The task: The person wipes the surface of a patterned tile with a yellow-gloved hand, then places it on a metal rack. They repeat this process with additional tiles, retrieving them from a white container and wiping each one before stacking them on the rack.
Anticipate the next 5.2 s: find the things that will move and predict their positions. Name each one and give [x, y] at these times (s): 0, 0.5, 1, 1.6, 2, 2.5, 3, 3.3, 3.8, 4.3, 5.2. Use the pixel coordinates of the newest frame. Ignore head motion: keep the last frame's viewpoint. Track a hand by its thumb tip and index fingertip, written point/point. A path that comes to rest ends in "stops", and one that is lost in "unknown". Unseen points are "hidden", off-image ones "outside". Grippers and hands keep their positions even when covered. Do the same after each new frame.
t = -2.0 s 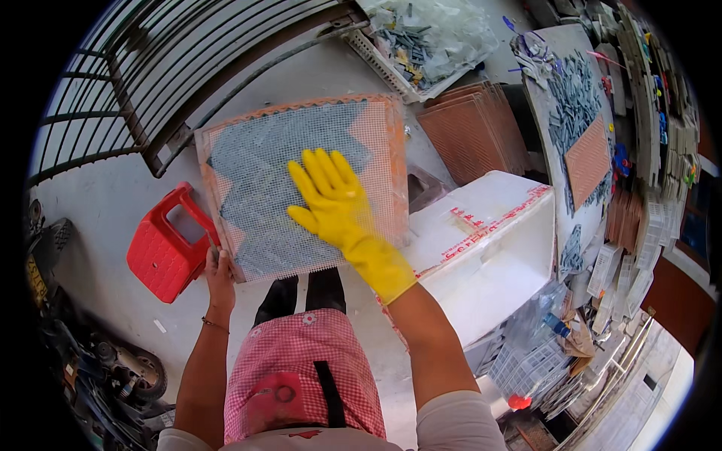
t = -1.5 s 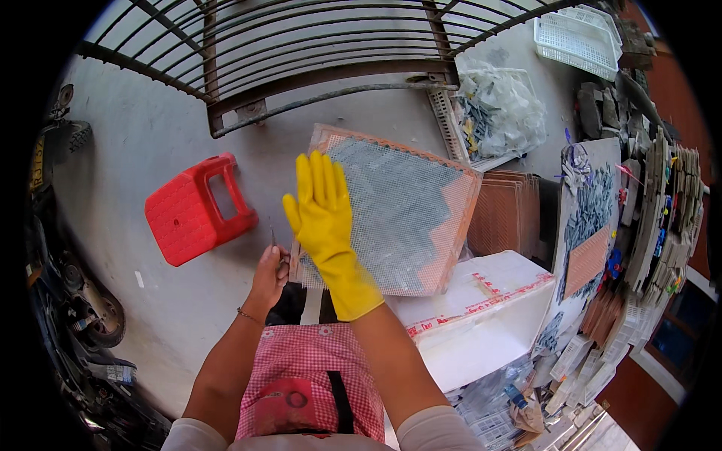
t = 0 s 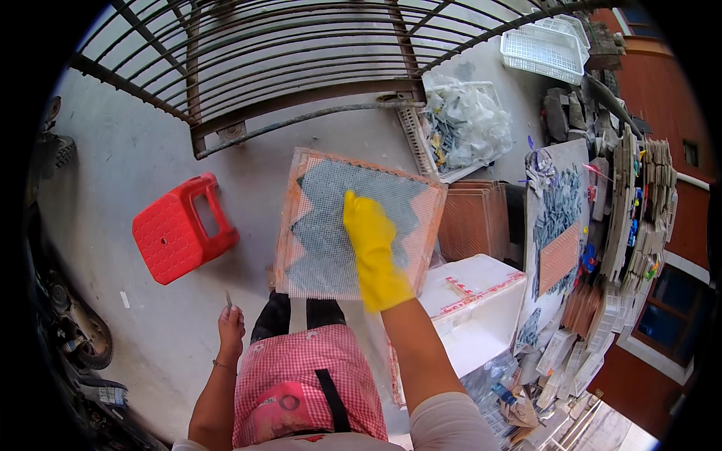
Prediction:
metal tweezers: [228, 301] [219, 303] [230, 313] [224, 311] [225, 312] [231, 310] [235, 312] [229, 314] [223, 319] [212, 311] [215, 299]
left hand: [235, 303]/[238, 311] [225, 307]/[229, 315] [235, 317]/[238, 325] [230, 317]/[234, 325] [232, 316]/[235, 324] [238, 318]/[240, 327] [240, 318]/[242, 326] [235, 319]/[238, 328] [228, 325]/[230, 335] [217, 318]/[218, 329] [220, 308]/[219, 319]
right hand: [354, 193]/[357, 205] [360, 199]/[367, 207] [311, 201]/[324, 174] [300, 187]/[316, 157] [313, 176]/[329, 150] [307, 189]/[319, 160] [337, 192]/[358, 166] [287, 256]/[295, 224] [297, 244]/[319, 218] [310, 256]/[330, 229] [343, 256]/[359, 225]

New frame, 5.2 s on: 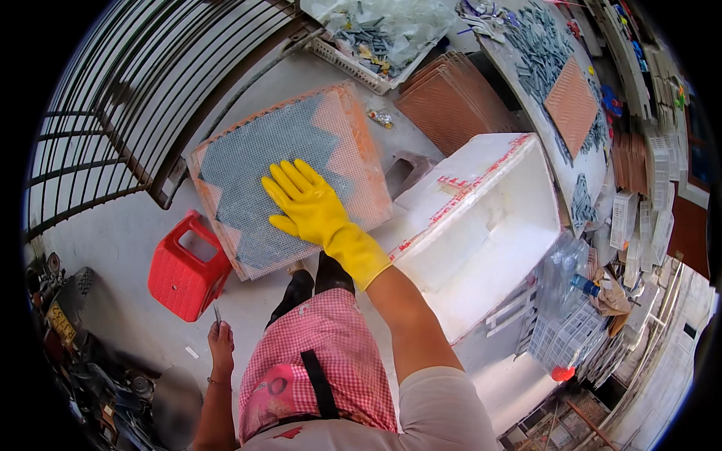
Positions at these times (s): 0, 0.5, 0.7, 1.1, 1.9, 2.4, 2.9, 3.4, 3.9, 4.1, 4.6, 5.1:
metal tweezers: [217, 316] [233, 314] [222, 307] [223, 323] [215, 330] [212, 336] [211, 342] [212, 347] [211, 357] [219, 361] [210, 351] [214, 348]
left hand: [224, 321]/[227, 331] [238, 318]/[241, 328] [227, 314]/[230, 324] [229, 328]/[233, 337] [222, 334]/[227, 344] [219, 341]/[224, 350] [218, 346]/[224, 356] [219, 352]/[225, 361] [219, 362]/[224, 371] [226, 363]/[231, 371] [218, 356]/[223, 366] [221, 353]/[226, 362]
right hand: [274, 219]/[268, 182] [267, 213]/[282, 177] [276, 231]/[269, 193] [322, 232]/[324, 211] [330, 190]/[339, 191] [298, 195]/[302, 185] [301, 177]/[319, 146] [311, 151]/[332, 123] [272, 156]/[280, 118] [274, 229]/[276, 191] [250, 192]/[253, 158] [268, 208]/[277, 177]

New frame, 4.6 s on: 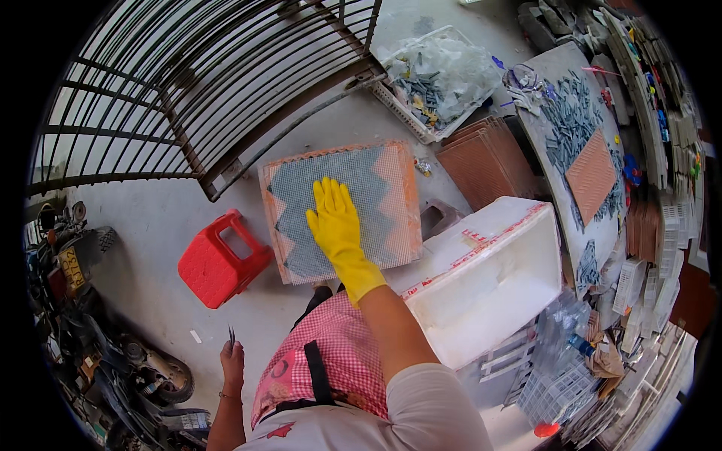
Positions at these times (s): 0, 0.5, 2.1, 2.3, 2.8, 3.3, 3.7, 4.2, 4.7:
metal tweezers: [231, 336] [235, 334] [236, 333] [248, 345] [244, 338] [243, 343] [255, 329] stops
left hand: [237, 342]/[239, 351] [241, 340]/[244, 349] [243, 339]/[243, 347] [251, 348]/[252, 356] [249, 343]/[250, 352] [248, 347]/[250, 355] [259, 334]/[261, 343] stops
right hand: [310, 212]/[318, 185] [321, 228]/[334, 204] [343, 239]/[352, 210] [309, 264]/[318, 236] [289, 267]/[284, 241] [314, 284]/[301, 266] [300, 269]/[288, 250] [339, 247]/[344, 219] [309, 187]/[318, 159]

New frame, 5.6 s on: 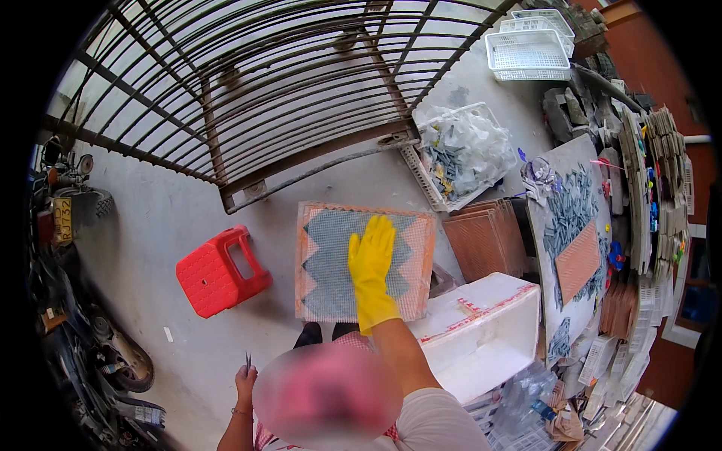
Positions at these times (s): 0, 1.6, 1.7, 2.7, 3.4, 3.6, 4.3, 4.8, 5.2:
metal tweezers: [248, 362] [244, 314] [244, 316] [244, 328] [276, 276] [273, 272] [273, 268] [272, 263] [272, 260]
left hand: [253, 366]/[255, 374] [257, 316]/[263, 320] [257, 318]/[263, 323] [256, 330]/[260, 335] [283, 279]/[286, 273] [280, 276]/[282, 275] [281, 273]/[284, 272] [277, 270]/[279, 272] [277, 269]/[277, 263]
right hand: [355, 238]/[373, 220] [363, 267]/[370, 245] [355, 262]/[363, 240] [306, 267]/[310, 244] [375, 258]/[393, 238] [362, 291]/[382, 274] [387, 258]/[408, 245] [379, 279]/[402, 266] [372, 291]/[391, 275]

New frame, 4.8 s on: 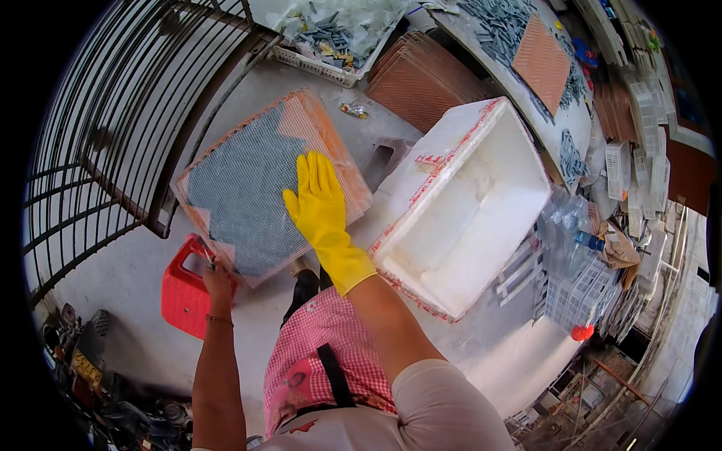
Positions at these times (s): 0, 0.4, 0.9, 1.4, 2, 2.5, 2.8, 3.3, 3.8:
right hand: [290, 199]/[303, 167] [293, 216]/[301, 185] [286, 243]/[285, 214] [324, 202]/[370, 167] [353, 206]/[371, 167] [334, 227]/[341, 219] [330, 222]/[354, 212] [261, 208]/[259, 172] [287, 230]/[282, 203]

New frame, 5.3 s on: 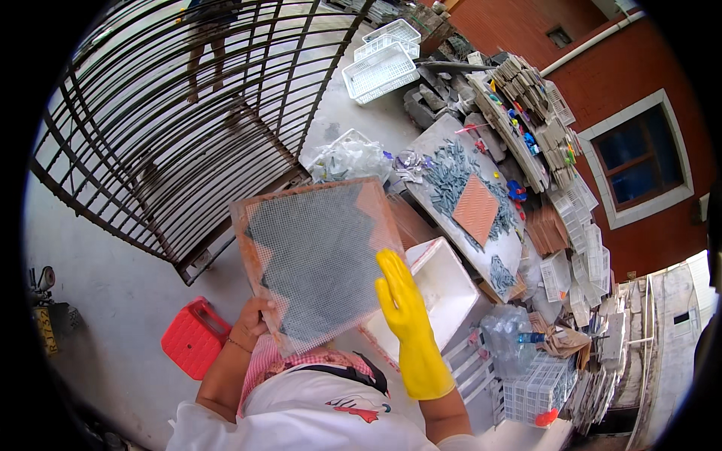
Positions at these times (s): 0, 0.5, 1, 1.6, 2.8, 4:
mesh-covered orange tray of blue-grey mosaic tile: [319, 257] [321, 231] [326, 232] [321, 234] [342, 256] [314, 227]
left hand: [270, 300]/[270, 301] [258, 320]/[270, 308] [256, 325]/[269, 331] [271, 327]/[284, 298] [280, 330]/[288, 309] [264, 304]/[269, 303]
right hand: [385, 281]/[389, 259] [371, 350]/[356, 332] [358, 350]/[352, 314] [304, 347]/[287, 302] [359, 355]/[352, 344] [337, 377]/[314, 352]

